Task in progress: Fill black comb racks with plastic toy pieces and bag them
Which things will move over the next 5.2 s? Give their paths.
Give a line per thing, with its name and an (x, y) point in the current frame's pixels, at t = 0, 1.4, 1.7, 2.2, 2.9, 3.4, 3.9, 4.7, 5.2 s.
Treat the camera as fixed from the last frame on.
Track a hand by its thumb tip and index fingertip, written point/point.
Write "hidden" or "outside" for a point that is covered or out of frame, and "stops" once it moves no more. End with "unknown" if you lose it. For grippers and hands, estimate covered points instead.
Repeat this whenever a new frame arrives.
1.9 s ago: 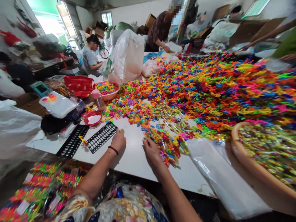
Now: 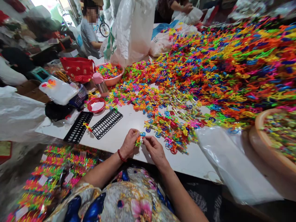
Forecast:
yellow toy bicycle with blue wheel: hidden hidden hidden (133, 114) (133, 114) (133, 115) (141, 127) (142, 134) (142, 135)
left hand: (141, 132)/(139, 133) (141, 108)/(140, 107) (134, 106)/(133, 107) (134, 114)/(131, 114) (138, 119)/(136, 118) (135, 114)/(132, 112) (140, 125)/(137, 122) (141, 129)/(138, 127) (141, 127)/(139, 131)
right hand: (143, 139)/(143, 139) (153, 131)/(151, 130) (182, 114)/(181, 113) (182, 112)/(181, 112) (184, 117)/(182, 115) (171, 107)/(170, 105) (148, 131)/(147, 127) (146, 137)/(143, 133) (145, 139)/(143, 135)

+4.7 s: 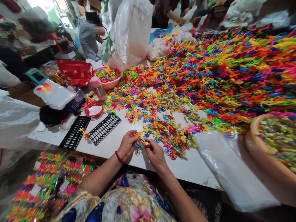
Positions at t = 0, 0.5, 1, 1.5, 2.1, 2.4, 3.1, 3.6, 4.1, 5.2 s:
black plastic comb rack: (105, 128) (105, 128) (105, 128) (105, 128) (105, 128) (105, 128) (105, 128) (105, 128) (105, 128) (120, 143)
yellow and red toy bicycle: (85, 133) (85, 133) (85, 133) (85, 133) (85, 133) (85, 133) (85, 133) (85, 133) (85, 133) (97, 143)
orange toy bicycle with dark blue wheel: hidden hidden hidden hidden (130, 125) (139, 134) (140, 140) (141, 142) (136, 140) (147, 122)
left hand: (140, 135)/(136, 132) (140, 133)/(137, 137) (141, 134)/(139, 138) (132, 120)/(134, 116) (131, 119)/(129, 120) (140, 137)/(139, 132) (141, 133)/(138, 135) (142, 135)/(141, 139) (135, 137)/(134, 143) (120, 156)/(122, 146)
right hand: (145, 143)/(142, 139) (144, 145)/(141, 140) (142, 146)/(139, 143) (157, 142)/(154, 134) (149, 138)/(144, 137) (148, 140)/(147, 137) (147, 143)/(146, 140) (144, 144)/(142, 144) (137, 150)/(134, 148) (142, 121)/(143, 123)

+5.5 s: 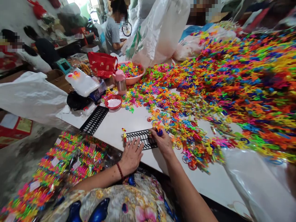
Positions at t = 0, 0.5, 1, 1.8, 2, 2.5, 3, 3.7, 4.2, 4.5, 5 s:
black plastic comb rack: (142, 140) (148, 139) (148, 138) (150, 139) (150, 139) (150, 138) (148, 138) (152, 137) (152, 139) stops
orange toy bicycle with green wheel: hidden hidden hidden hidden hidden hidden (149, 126) (138, 137) hidden hidden hidden
orange toy bicycle with dark blue wheel: (158, 131) (136, 135) (133, 137) hidden hidden hidden hidden hidden hidden hidden hidden
orange toy bicycle with light blue wheel: hidden hidden hidden hidden hidden hidden hidden hidden hidden (173, 138) (147, 131)
left hand: (141, 153)/(144, 144) (126, 141)/(129, 130) (129, 137)/(133, 127) (135, 138)/(139, 132) (136, 139)/(139, 132) (136, 138)/(138, 130) (135, 137)/(137, 126) (136, 139)/(139, 127) (140, 139)/(143, 132) (139, 138)/(141, 130) (138, 137)/(141, 126)
right hand: (151, 129)/(152, 130) (132, 135)/(132, 136) (132, 136)/(131, 137) (164, 123)/(161, 125) (162, 123)/(159, 123) (162, 120)/(160, 121) (146, 128)/(146, 129) (136, 138)/(133, 137) (172, 144)/(175, 145) (178, 147)/(180, 142) (144, 134)/(144, 132)

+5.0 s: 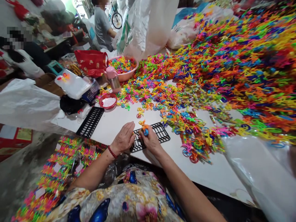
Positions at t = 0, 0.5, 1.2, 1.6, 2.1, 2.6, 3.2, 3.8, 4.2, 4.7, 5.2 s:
yellow toy bicycle with blue wheel: hidden hidden hidden (153, 126) (140, 131) (139, 133) (139, 134) hidden hidden hidden hidden
orange toy bicycle with light blue wheel: (144, 128) (136, 132) hidden hidden hidden hidden hidden hidden hidden hidden hidden
orange toy bicycle with light blue wheel: hidden hidden hidden hidden hidden hidden hidden hidden (163, 122) (147, 132) (148, 133)
left hand: (135, 136)/(137, 124) (135, 136)/(138, 125) (138, 135)/(139, 134) (139, 135)/(143, 124) (138, 136)/(142, 123) (138, 135)/(142, 123) (139, 135)/(141, 131) (144, 136)/(144, 133) (143, 135)/(144, 132) (144, 136)/(146, 122) (144, 137)/(148, 126)
right hand: (141, 132)/(141, 130) (136, 136)/(133, 133) (175, 124)/(172, 123) (150, 128)/(148, 127) (140, 134)/(136, 132) (139, 134)/(136, 134) (137, 134)/(135, 136) (178, 115)/(182, 118) (164, 124)/(163, 123) (145, 133)/(143, 133) (146, 134)/(142, 133)

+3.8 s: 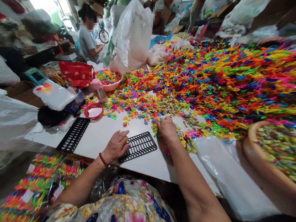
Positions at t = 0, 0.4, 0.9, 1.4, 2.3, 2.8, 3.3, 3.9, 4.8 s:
black plastic comb rack: (136, 147) (135, 147) (138, 145) (138, 145) (138, 143) (140, 140) (141, 139) (139, 139) (141, 135)
orange toy bicycle with light blue wheel: hidden (146, 129) (132, 139) (133, 140) (135, 138) (136, 136) (133, 136) stops
orange toy bicycle with lime wheel: hidden hidden hidden hidden hidden (153, 128) (130, 153) (131, 153) (128, 153)
left hand: (129, 144)/(129, 141) (128, 143)/(129, 140) (129, 144)/(130, 131) (129, 144)/(133, 133) (134, 143)/(136, 135) (133, 135)/(137, 126) (130, 134)/(136, 125) (131, 133)/(137, 128) (125, 146)/(131, 144)
right hand: (158, 122)/(161, 124) (147, 131)/(146, 130) (130, 141)/(129, 141) (132, 141)/(128, 141) (150, 135)/(151, 134) (149, 131)/(151, 128) (130, 154)/(127, 156) (127, 153)/(125, 152) (127, 152)/(125, 155)

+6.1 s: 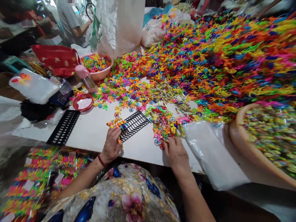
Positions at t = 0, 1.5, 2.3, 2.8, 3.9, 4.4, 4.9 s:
orange toy bicycle with red wheel: hidden (160, 142) (160, 142) (160, 137) (121, 133) stops
left hand: (122, 144)/(122, 132) (116, 138)/(118, 126) (119, 128)/(121, 131) (117, 131)/(121, 126) (120, 137)/(119, 123) (122, 136)/(125, 124) (122, 134)/(125, 124)
right hand: (164, 141)/(163, 139) (118, 136)/(118, 139) (118, 137)/(115, 137) (159, 143)/(156, 141) (121, 136)/(120, 138) (120, 135)/(114, 131) (126, 137)/(122, 133)

